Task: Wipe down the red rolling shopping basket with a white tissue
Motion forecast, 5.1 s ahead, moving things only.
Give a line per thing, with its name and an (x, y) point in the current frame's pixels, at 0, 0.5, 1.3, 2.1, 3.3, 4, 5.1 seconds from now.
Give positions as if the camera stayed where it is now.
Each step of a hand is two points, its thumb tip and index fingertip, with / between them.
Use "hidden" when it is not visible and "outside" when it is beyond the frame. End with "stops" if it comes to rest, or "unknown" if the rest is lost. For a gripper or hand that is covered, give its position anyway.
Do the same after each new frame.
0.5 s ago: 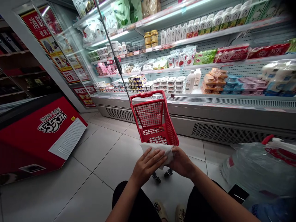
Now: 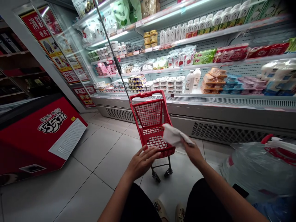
red rolling shopping basket: (153, 126) (153, 126) (155, 127) (157, 128) (156, 128) (156, 127) (158, 130)
white tissue: (175, 136) (174, 141) (181, 140) (185, 138) (188, 134) (188, 135) (189, 141)
left hand: (150, 159)/(161, 153) (146, 153)/(151, 146) (152, 156)/(157, 147) (156, 157)/(160, 150) (163, 156)/(165, 149) (165, 156)/(166, 140) (159, 147)/(159, 134)
right hand: (180, 138)/(175, 133) (178, 156)/(171, 143) (179, 153)/(177, 141) (184, 150)/(183, 138) (187, 145)/(185, 135) (188, 147)/(185, 136) (190, 155)/(189, 143)

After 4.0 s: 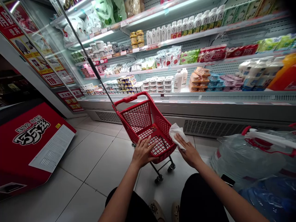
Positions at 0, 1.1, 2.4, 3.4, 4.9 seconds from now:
red rolling shopping basket: (147, 129) (148, 132) (154, 130) (153, 129) (149, 129)
white tissue: (178, 134) (179, 141) (145, 134) (153, 133) (147, 134)
left hand: (157, 158)/(157, 141) (150, 150)/(150, 136) (139, 145)/(142, 133) (134, 144)/(138, 131) (136, 145)/(137, 131)
right hand: (179, 147)/(175, 136) (181, 154)/(178, 142) (146, 141)/(141, 132) (156, 141)/(150, 133) (149, 144)/(142, 134)

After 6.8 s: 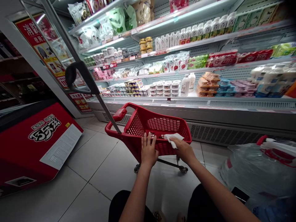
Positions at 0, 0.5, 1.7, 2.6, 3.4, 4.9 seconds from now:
white tissue: (174, 139) (184, 141) (166, 141) (160, 139) (168, 145) (163, 152)
right hand: (175, 145)/(168, 139) (189, 151)/(180, 142) (170, 153)/(160, 141) (158, 149)/(153, 139) (165, 152)/(162, 144) (167, 167)/(158, 152)

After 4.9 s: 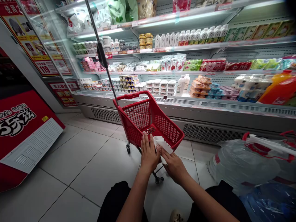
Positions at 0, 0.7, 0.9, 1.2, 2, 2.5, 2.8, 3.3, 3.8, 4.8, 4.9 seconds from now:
red rolling shopping basket: (148, 125) (148, 124) (148, 124) (148, 125) (146, 127) (142, 127) (144, 126) (145, 126) (144, 126) (147, 127) (148, 126)
white tissue: (163, 146) (159, 146) (150, 146) (167, 142) (169, 145) (153, 145) (164, 132) (164, 131) (168, 135) (168, 141) (156, 143)
left hand: (159, 147)/(151, 135) (151, 151)/(143, 135) (144, 151)/(141, 135) (150, 150)/(145, 135) (152, 152)/(142, 139) (146, 150)/(142, 138) (149, 150)/(144, 138) (150, 153)/(147, 138) (143, 153)/(138, 138) (149, 157)/(144, 138) (149, 156)/(144, 138)
right hand: (167, 161)/(158, 146) (161, 159)/(153, 147) (150, 161)/(143, 147) (172, 157)/(163, 144) (171, 152)/(164, 146) (163, 160)/(151, 150) (170, 146)/(161, 135) (171, 143)/(161, 133) (174, 149)/(165, 138) (171, 156)/(163, 144) (162, 160)/(151, 147)

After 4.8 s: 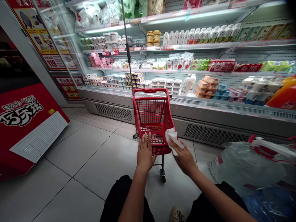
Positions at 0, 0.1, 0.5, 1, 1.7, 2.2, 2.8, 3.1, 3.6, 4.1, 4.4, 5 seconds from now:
red rolling shopping basket: (153, 123) (154, 122) (154, 122) (153, 124) (152, 122) (151, 122) (153, 123) (154, 125) (154, 125) (154, 124) (153, 127) (150, 129)
white tissue: (173, 138) (162, 139) (176, 136) (164, 142) (158, 129) (152, 131) (153, 131) (174, 117) (162, 126) (161, 127) (175, 119) (179, 117)
left hand: (154, 152)/(150, 134) (154, 151)/(150, 133) (152, 151)/(149, 133) (149, 142)/(138, 131) (144, 143)/(140, 134) (151, 146)/(145, 132) (150, 144)/(144, 131) (146, 146)/(144, 132) (150, 147)/(152, 133) (149, 146)/(153, 134) (155, 146)/(154, 134) (165, 145)/(164, 130)
right hand: (176, 153)/(169, 140) (167, 156)/(158, 142) (184, 149)/(172, 138) (172, 159)/(160, 147) (167, 142)/(155, 133) (158, 142)/(148, 134) (157, 143)/(148, 135) (177, 129)/(170, 119) (170, 138)/(160, 130) (168, 140)/(158, 131) (177, 128)/(171, 119) (181, 129)/(174, 119)

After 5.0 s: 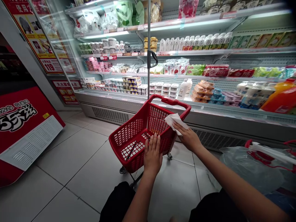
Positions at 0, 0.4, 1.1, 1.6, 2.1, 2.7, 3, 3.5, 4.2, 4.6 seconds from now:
red rolling shopping basket: (146, 134) (145, 134) (146, 131) (149, 129) (154, 127) (154, 128) (151, 129) (147, 128) (152, 126) (150, 126)
white tissue: (175, 122) (167, 127) (167, 123) (153, 137) (159, 136) (162, 141) (157, 140) (157, 152) (162, 146) (177, 142)
left hand: (162, 152)/(160, 136) (157, 153)/(154, 137) (144, 155)/(138, 140) (145, 155)/(141, 140) (143, 152)/(149, 141) (152, 156)/(157, 144) (145, 156)/(149, 143) (150, 160)/(151, 143) (157, 162)/(157, 145) (154, 159)/(153, 145)
right hand: (177, 135)/(170, 125) (172, 137)/(164, 128) (171, 133)/(164, 124) (161, 149)/(151, 139) (162, 149)/(155, 137) (162, 152)/(157, 140) (157, 151)/(151, 141) (160, 167)/(150, 154) (162, 159)/(158, 147) (178, 152)/(175, 141)

